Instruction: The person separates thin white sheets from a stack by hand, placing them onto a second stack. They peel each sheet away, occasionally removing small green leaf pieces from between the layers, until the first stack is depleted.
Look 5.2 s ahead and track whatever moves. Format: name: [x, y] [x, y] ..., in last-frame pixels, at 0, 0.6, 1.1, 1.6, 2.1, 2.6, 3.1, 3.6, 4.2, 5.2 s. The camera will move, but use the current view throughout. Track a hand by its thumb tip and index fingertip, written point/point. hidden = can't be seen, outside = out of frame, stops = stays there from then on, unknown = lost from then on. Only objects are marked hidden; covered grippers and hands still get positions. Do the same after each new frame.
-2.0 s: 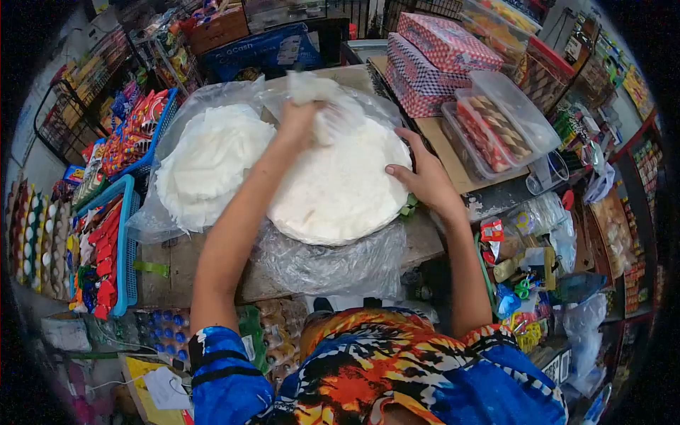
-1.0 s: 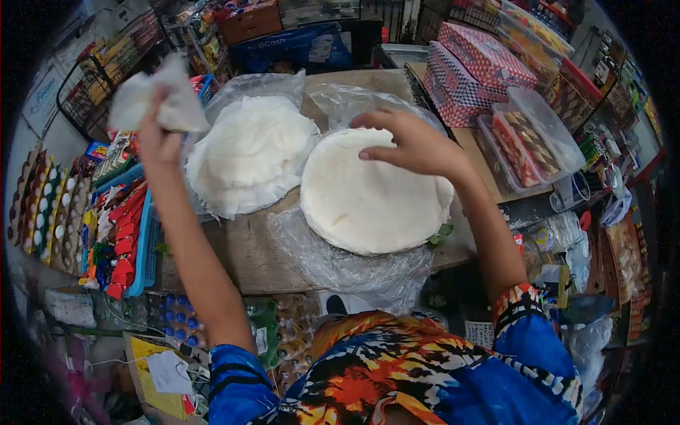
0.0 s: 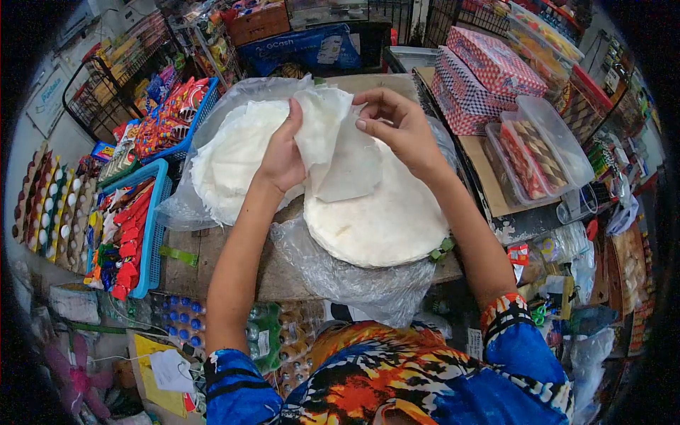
thin white round wrapper sheet: [338, 143] [332, 129] [343, 132] [355, 155] [353, 161] [357, 159] [356, 160] [353, 150] [353, 149] [257, 163]
green leaf strip: hidden [359, 104] [360, 106] [369, 158] [367, 145] [372, 133] [368, 144] [310, 109] hidden [367, 141]
left hand: [286, 98]/[334, 99] [264, 98]/[302, 92] [321, 124]/[326, 118] [354, 145]/[356, 112] [343, 131]/[346, 120] [352, 134]/[351, 122] [348, 129]/[348, 120] [280, 92]/[284, 82] [370, 150]/[358, 85] [214, 146]/[205, 118]
right hand: [356, 125]/[355, 106] [381, 112]/[386, 114] [386, 118]/[384, 114] [366, 132]/[362, 130] [358, 119]/[352, 128] [366, 107]/[352, 120] [361, 111]/[350, 131] [380, 101]/[372, 114] [360, 119]/[352, 132] [393, 85]/[385, 111]

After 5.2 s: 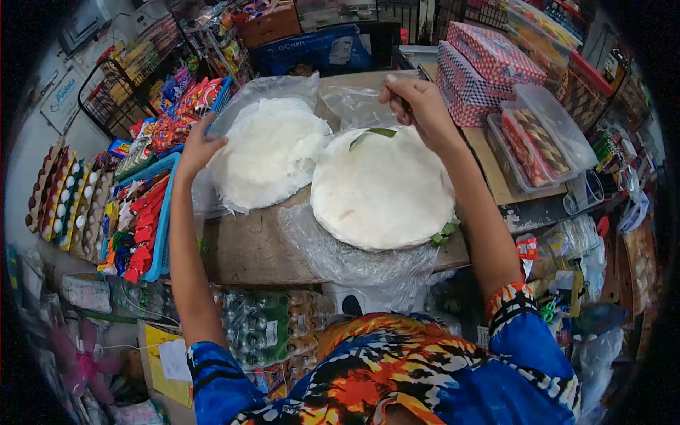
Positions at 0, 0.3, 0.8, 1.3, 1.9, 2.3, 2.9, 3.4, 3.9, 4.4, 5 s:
thin white round wrapper sheet: [382, 188] [382, 188] [382, 188] [382, 188] [387, 186] [386, 179] [381, 164] [376, 168] [363, 164] [375, 168] [416, 160]
left hand: [227, 139]/[219, 113] [318, 170]/[328, 153] [393, 238]/[395, 226] [391, 235]/[388, 225] [389, 232]/[386, 222] [388, 220]/[390, 208] [360, 196]/[364, 182] [340, 191]/[335, 148] [334, 170]/[333, 145] [338, 161]/[327, 146] [336, 159]/[327, 161]
right hand: [390, 77]/[383, 101] [399, 125]/[396, 134] [443, 236]/[436, 224] [418, 237]/[415, 224] [409, 220]/[411, 210] [403, 219]/[403, 203] [374, 200]/[374, 182] [395, 172]/[400, 164] [363, 156]/[368, 146] [389, 150]/[397, 135] [420, 121]/[428, 115]

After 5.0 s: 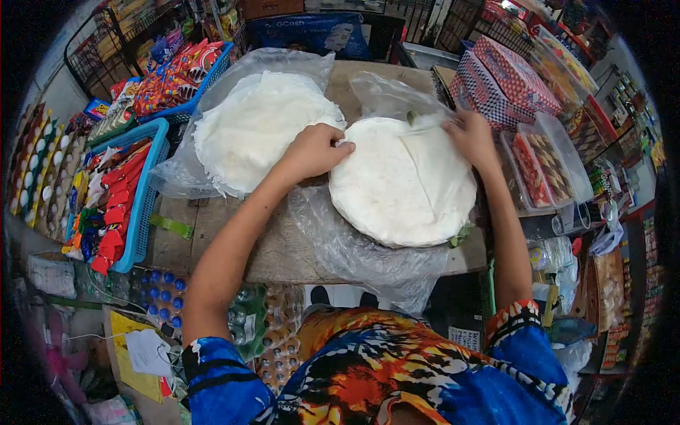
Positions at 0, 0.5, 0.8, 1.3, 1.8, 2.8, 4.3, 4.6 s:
thin white round wrapper sheet: [436, 165] [445, 166] [443, 171] [439, 182] [444, 175] [504, 205] [293, 105] [278, 133]
green leaf strip: [411, 118] [410, 136] [406, 115] [409, 133] [422, 129] [419, 137] stops
left hand: [354, 149]/[340, 150] [399, 158]/[404, 149] [397, 147]/[412, 133] [397, 146]/[396, 126] [407, 137]/[397, 134] [406, 137]/[394, 134] [283, 67]/[291, 55] [292, 103]/[290, 78]
right hand: [441, 125]/[448, 121] [453, 135]/[460, 130] [442, 126]/[446, 123] [413, 146]/[417, 133] [434, 146]/[441, 129] [541, 181]/[550, 178] [463, 184]/[473, 147] [424, 242]/[423, 232]

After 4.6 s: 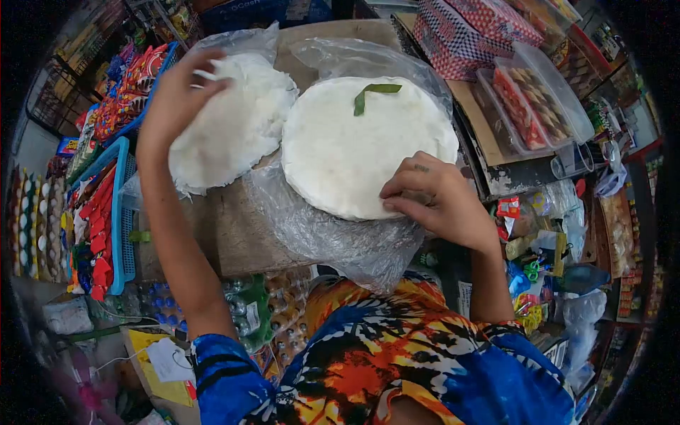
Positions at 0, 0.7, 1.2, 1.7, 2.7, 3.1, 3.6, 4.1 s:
thin white round wrapper sheet: [368, 147] [369, 139] [371, 135] [375, 127] [365, 144] [364, 146] [374, 102] [388, 104]
left hand: [224, 87]/[219, 62] [359, 191]/[355, 177] [363, 166]/[363, 157] [340, 165]/[335, 147] [317, 210]/[326, 194] [321, 198]/[317, 184] [321, 194]/[323, 174] [374, 104]/[380, 76]
right hand: [393, 207]/[392, 196] [384, 175]/[387, 168] [371, 177]/[379, 173] [361, 160]/[365, 159] [399, 124]/[406, 125] [345, 128]/[355, 117] [368, 58]/[377, 52] [417, 114]/[417, 86]

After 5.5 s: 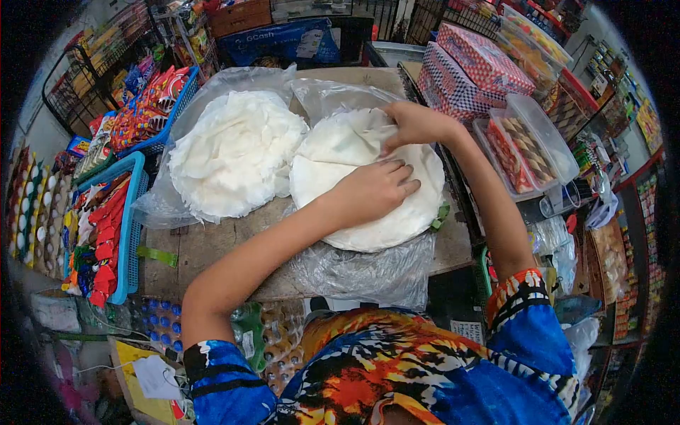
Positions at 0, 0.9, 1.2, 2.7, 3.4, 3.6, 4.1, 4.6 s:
thin white round wrapper sheet: [348, 138] [282, 69] [260, 35] [219, 152] [234, 154] stops
green leaf strip: [378, 141] [378, 141] [378, 141] hidden [350, 75] [408, 76] [435, 117] [435, 117]
left hand: [396, 198]/[413, 184] [396, 199]/[416, 183] [388, 189]/[402, 176] [173, 152]/[174, 149] [153, 114]/[154, 109] [155, 114]/[155, 107] [355, 210]/[360, 200] [351, 234]/[355, 222]
right hand: [382, 151]/[378, 125] [253, 49]/[246, 32] [231, 8]/outside [246, 96]/[254, 69] [366, 93]/[363, 87] [416, 77]/[422, 78] [416, 232]/[408, 220] [411, 244]/[407, 229]

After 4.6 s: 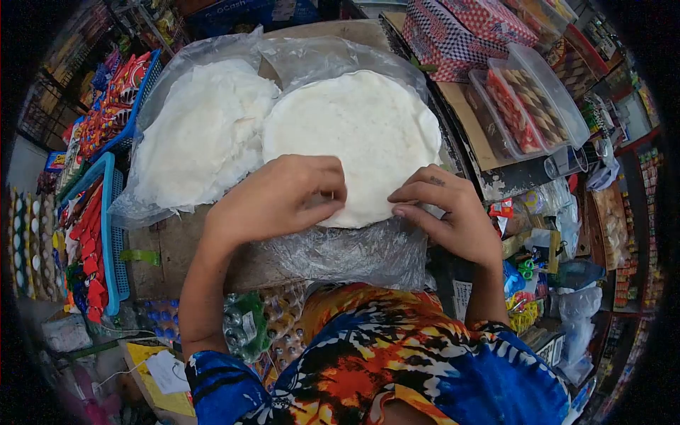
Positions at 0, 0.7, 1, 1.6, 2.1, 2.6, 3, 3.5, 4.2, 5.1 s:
thin white round wrapper sheet: [353, 146] [353, 141] [368, 130] [364, 123] [391, 139] [383, 123] [383, 102] [322, 77] [325, 108] [415, 36]
left hand: [333, 211]/[336, 197] [309, 164]/[330, 141] [353, 157]/[362, 141] [392, 217]/[412, 193] [379, 143]/[403, 127] [391, 172]/[423, 163] [401, 196]/[426, 175] [396, 201]/[419, 184] [298, 107]/[293, 102] [288, 137]/[276, 86]
right hand: [405, 217]/[399, 200] [397, 168]/[398, 154] [429, 131]/[421, 115] [430, 100]/[425, 91] [442, 128]/[434, 108] [437, 116]/[416, 103] [404, 59]/[378, 53] [311, 2]/[274, 0] [339, 147]/[271, 78] outside

